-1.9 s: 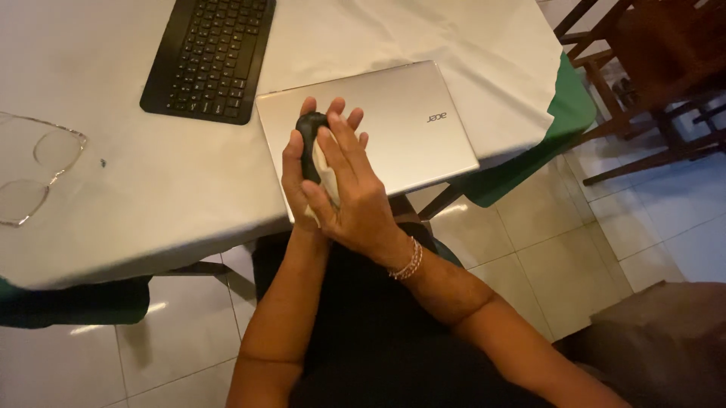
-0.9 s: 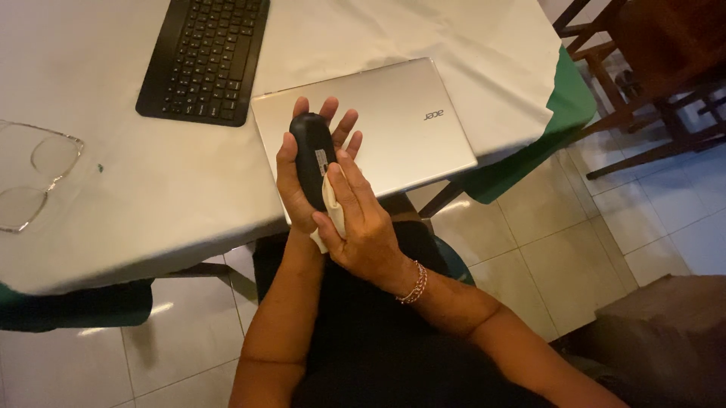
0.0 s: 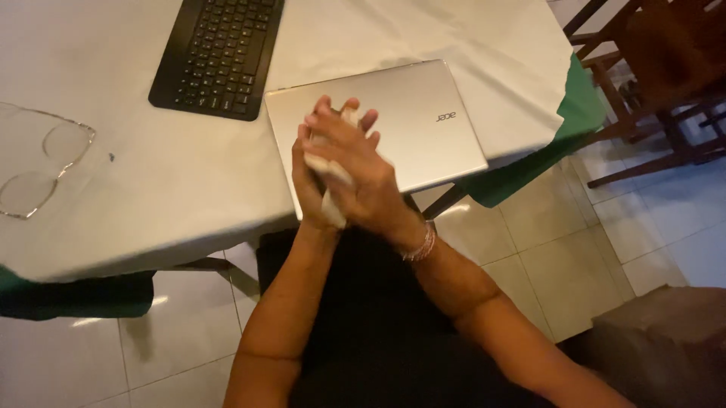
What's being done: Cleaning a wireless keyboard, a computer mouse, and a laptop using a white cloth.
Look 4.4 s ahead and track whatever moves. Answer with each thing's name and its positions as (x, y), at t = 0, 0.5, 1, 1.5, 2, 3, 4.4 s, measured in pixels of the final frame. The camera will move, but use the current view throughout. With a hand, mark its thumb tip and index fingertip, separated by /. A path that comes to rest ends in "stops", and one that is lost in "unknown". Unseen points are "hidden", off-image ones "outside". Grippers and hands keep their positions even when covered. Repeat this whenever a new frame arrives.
black computer mouse: (326, 157) (322, 157) (323, 163) (323, 154) (323, 160) (324, 158) (194, 144)
white cleaning cloth: (332, 172) (333, 203) (337, 172) (338, 205) (331, 175) (337, 197) (358, 169)
left hand: (295, 131)/(324, 98) (288, 132)/(314, 98) (296, 131)/(325, 96) (290, 135)/(317, 99) (298, 136)/(327, 107) (294, 138)/(321, 101) (228, 150)/(170, 117)
right hand: (324, 166)/(309, 143) (325, 209)/(316, 175) (331, 169)/(315, 136) (328, 212)/(324, 169) (320, 182)/(313, 142) (318, 206)/(338, 151) (355, 152)/(369, 141)

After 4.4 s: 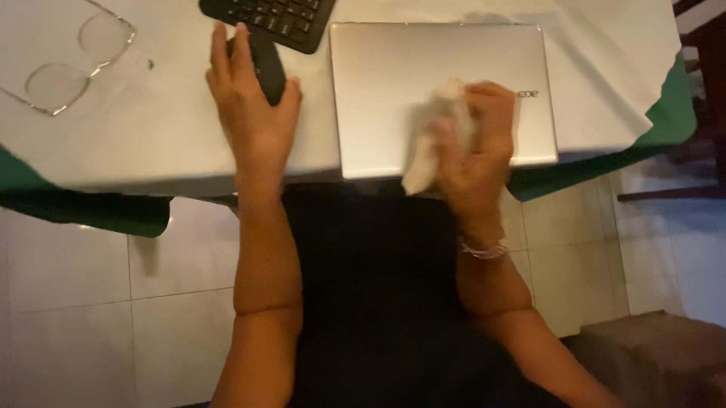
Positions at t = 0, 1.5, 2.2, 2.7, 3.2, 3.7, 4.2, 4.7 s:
black computer mouse: (260, 63) (265, 82) stops
white cleaning cloth: (437, 134) (393, 56) (474, 120) (472, 129) (537, 157) (544, 158) (548, 168) (586, 162)
silver Acer laptop: (442, 97) (442, 97) (442, 97) (442, 97) (442, 97) (442, 97) (460, 104) (473, 110)
left hand: (292, 79)/(242, 26) (391, 105)/(349, 41) (391, 105)/(360, 45) (385, 105)/(362, 53) (375, 102)/(346, 61) (380, 117)/(359, 74) (378, 156)/(357, 112) (356, 180)/(359, 126)
right hand: (441, 113)/(458, 104) (373, 43)/(375, 2) (436, 136)/(471, 95) (453, 137)/(465, 111) (527, 157)/(553, 134) (517, 159)/(561, 136) (525, 163)/(563, 142) (577, 151)/(611, 135)

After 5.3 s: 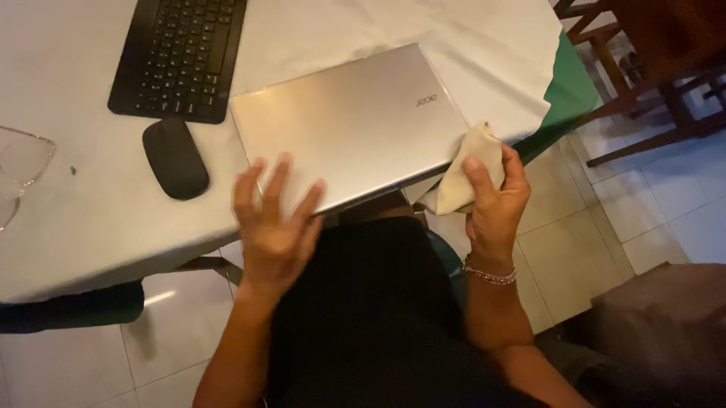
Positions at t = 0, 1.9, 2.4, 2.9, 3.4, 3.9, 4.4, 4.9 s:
white cleaning cloth: (467, 170) (373, 199) (379, 201) (378, 208) (387, 208) (423, 178) (349, 143) (412, 151)
silver Acer laptop: (354, 130) (342, 117) (348, 121) (343, 122) (346, 128) stops
right hand: (471, 158)/(484, 139) (369, 206)/(374, 181) (373, 204)/(379, 187) (372, 213)/(377, 197) (383, 209)/(388, 194) (446, 166)/(457, 151) (332, 150)/(340, 130) (375, 156)/(376, 136)

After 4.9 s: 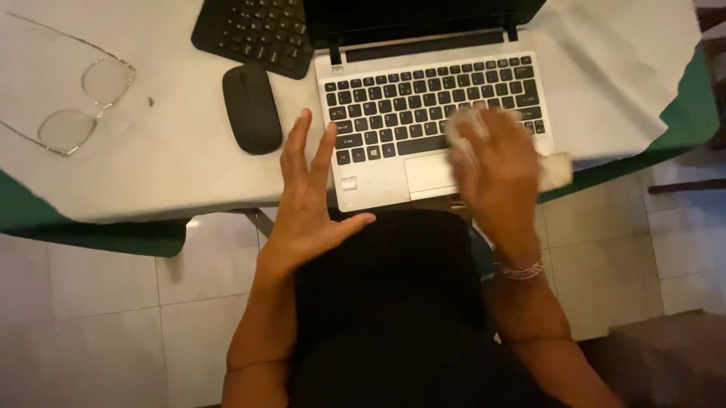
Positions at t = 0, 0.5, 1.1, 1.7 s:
white cleaning cloth: (499, 147) (401, 165) (536, 129) (447, 163)
left hand: (375, 220)/(333, 123) (378, 170)/(370, 98) (402, 172)/(398, 141) (386, 167)/(387, 131)
right hand: (456, 145)/(460, 122) (328, 183)/(322, 138) (521, 132)/(530, 108) (409, 167)/(413, 147)

